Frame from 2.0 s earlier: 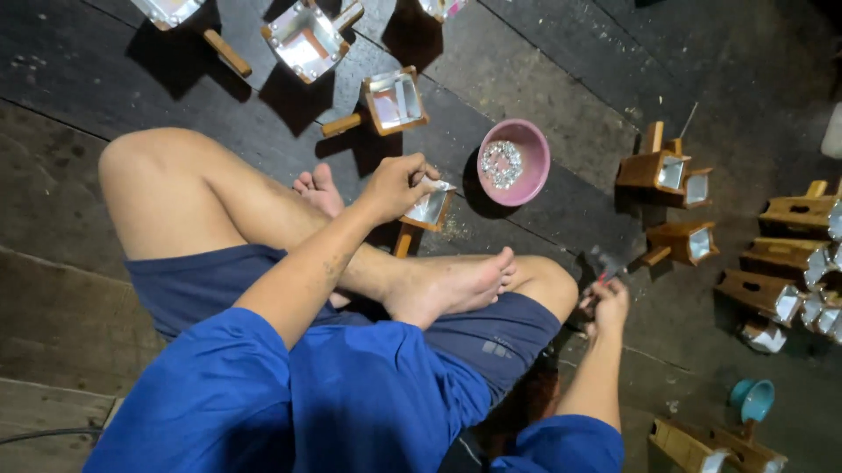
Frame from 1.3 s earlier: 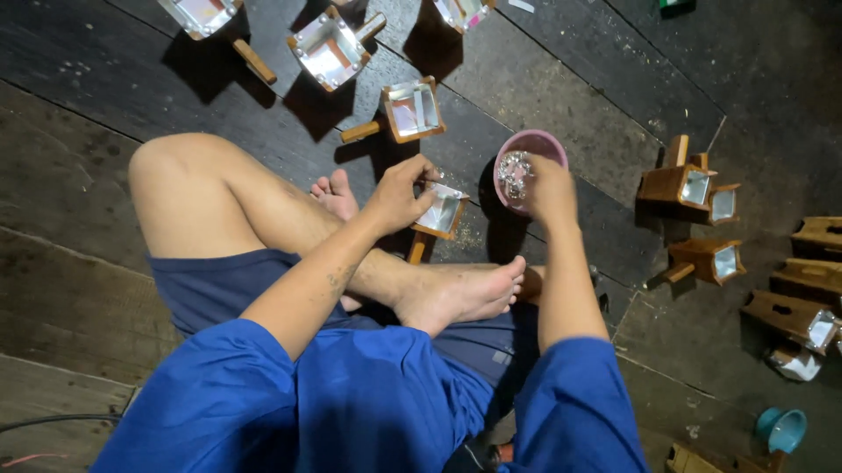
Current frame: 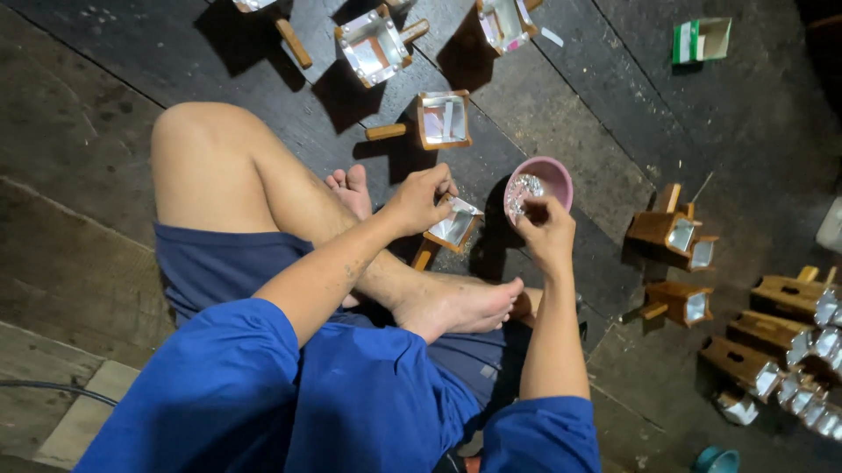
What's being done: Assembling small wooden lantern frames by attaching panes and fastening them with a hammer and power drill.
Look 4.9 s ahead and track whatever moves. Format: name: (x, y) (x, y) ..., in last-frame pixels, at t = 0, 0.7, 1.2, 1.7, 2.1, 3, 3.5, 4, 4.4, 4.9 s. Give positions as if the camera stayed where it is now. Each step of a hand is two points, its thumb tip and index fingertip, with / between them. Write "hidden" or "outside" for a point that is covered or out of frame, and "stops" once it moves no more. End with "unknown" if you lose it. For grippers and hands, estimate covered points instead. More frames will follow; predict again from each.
claw hammer with red and black handle: (580, 317) (580, 317) (580, 317) (584, 306) (586, 301) (500, 229) (470, 216) (474, 226) (513, 231) (599, 310)
left hand: (448, 209)/(438, 196) (447, 208)/(438, 190) (447, 209)/(438, 196) (446, 212)/(435, 204) (446, 209)/(440, 205) (447, 204)/(438, 195) (447, 197)/(439, 189) (446, 203)/(440, 195) (442, 202)/(437, 191) (451, 203)/(459, 199)
right hand: (521, 222)/(525, 204) (456, 205)/(472, 192) (453, 199)/(483, 180) (570, 256)/(584, 262) (576, 307)/(585, 319) (473, 259)/(513, 229) (457, 248)/(482, 221) (458, 255)/(485, 227) (484, 258)/(521, 234) (602, 306)/(612, 305)

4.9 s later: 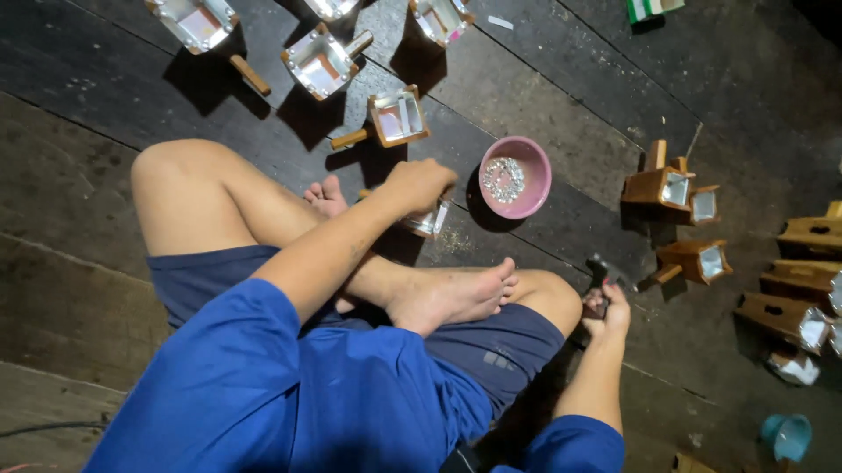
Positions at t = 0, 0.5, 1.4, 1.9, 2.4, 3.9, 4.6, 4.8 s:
left hand: (433, 201)/(441, 195) (430, 200)/(443, 184) (440, 211)/(443, 188) (435, 203)/(439, 193) (435, 201)/(444, 172) (437, 200)/(444, 182) (445, 204)/(451, 181) (445, 205)/(451, 185)
right hand: (607, 281)/(617, 278) (559, 241)/(576, 223) (464, 204)/(464, 202) (458, 205)/(459, 200) (453, 205)/(455, 198) (455, 204)/(456, 201) (448, 198)/(462, 191) (459, 197)/(467, 189)

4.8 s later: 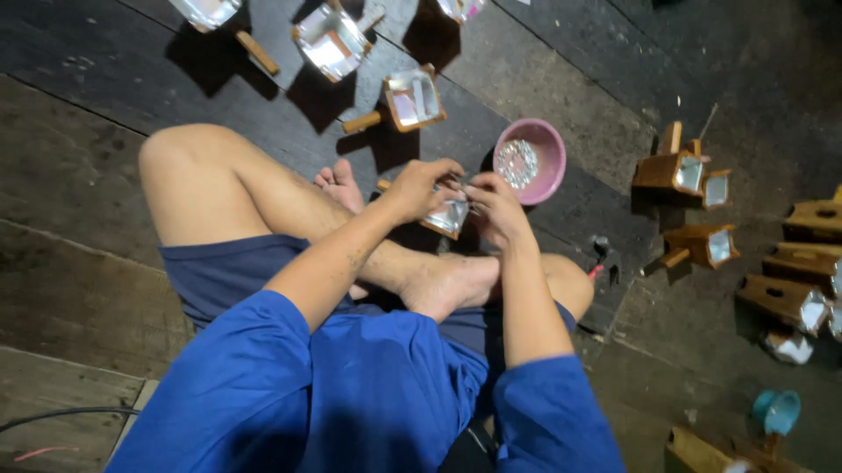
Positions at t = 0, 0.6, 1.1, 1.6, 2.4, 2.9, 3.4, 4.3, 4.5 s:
red corded power drill: hidden (560, 404) (584, 390) (662, 321) (556, 239) (548, 234) (529, 219) (524, 214) (527, 213)
left hand: (454, 198)/(460, 178) (448, 200)/(453, 185) (441, 202)/(445, 190) (440, 206)/(447, 188) (443, 205)/(454, 183) (444, 205)/(453, 184) (444, 202)/(454, 179) (444, 200)/(449, 184) (444, 200)/(448, 184)
right hand: (468, 190)/(477, 181) (533, 427)/(522, 426) (575, 418)/(571, 401) (651, 384)/(718, 348) (571, 297)/(613, 239) (564, 290)/(603, 235) (545, 274)/(573, 202) (538, 253)/(573, 204) (540, 251)/(571, 201)

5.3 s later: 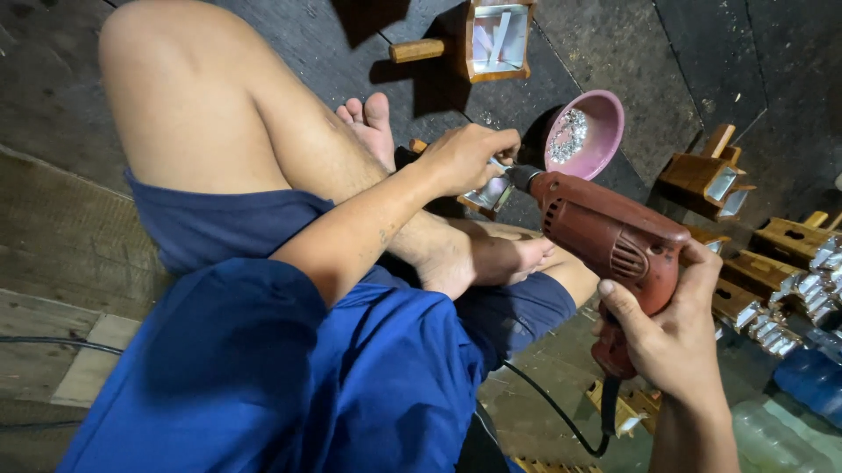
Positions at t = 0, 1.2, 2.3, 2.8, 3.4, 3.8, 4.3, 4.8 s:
left hand: (491, 166)/(504, 157) (487, 167)/(502, 139) (477, 164)/(500, 142) (480, 162)/(499, 143) (478, 162)/(501, 143) stops

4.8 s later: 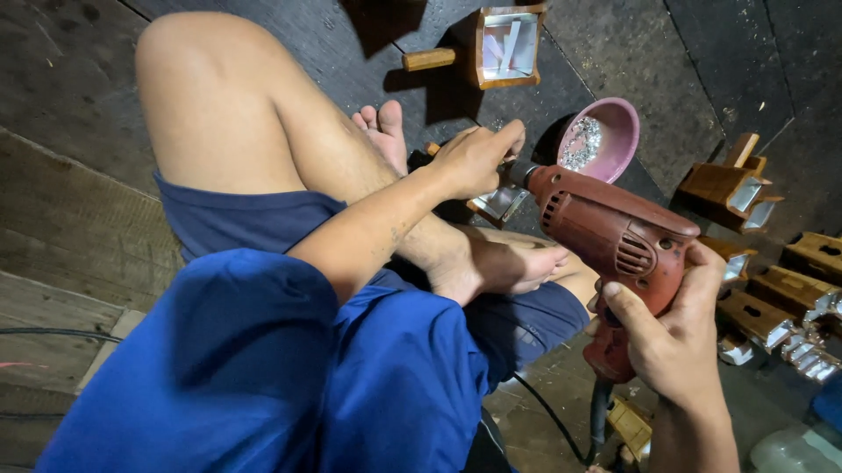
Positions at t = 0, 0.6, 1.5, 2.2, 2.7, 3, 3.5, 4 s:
red corded power drill: (613, 231) (650, 257) (617, 367) (603, 413) hidden hidden hidden hidden
left hand: (485, 169)/(510, 150) (497, 177)/(512, 152) (511, 187)/(514, 145) (507, 190)/(509, 155) (508, 189)/(507, 154) stops
right hand: (621, 290)/(672, 236) (641, 311)/(698, 256) unknown

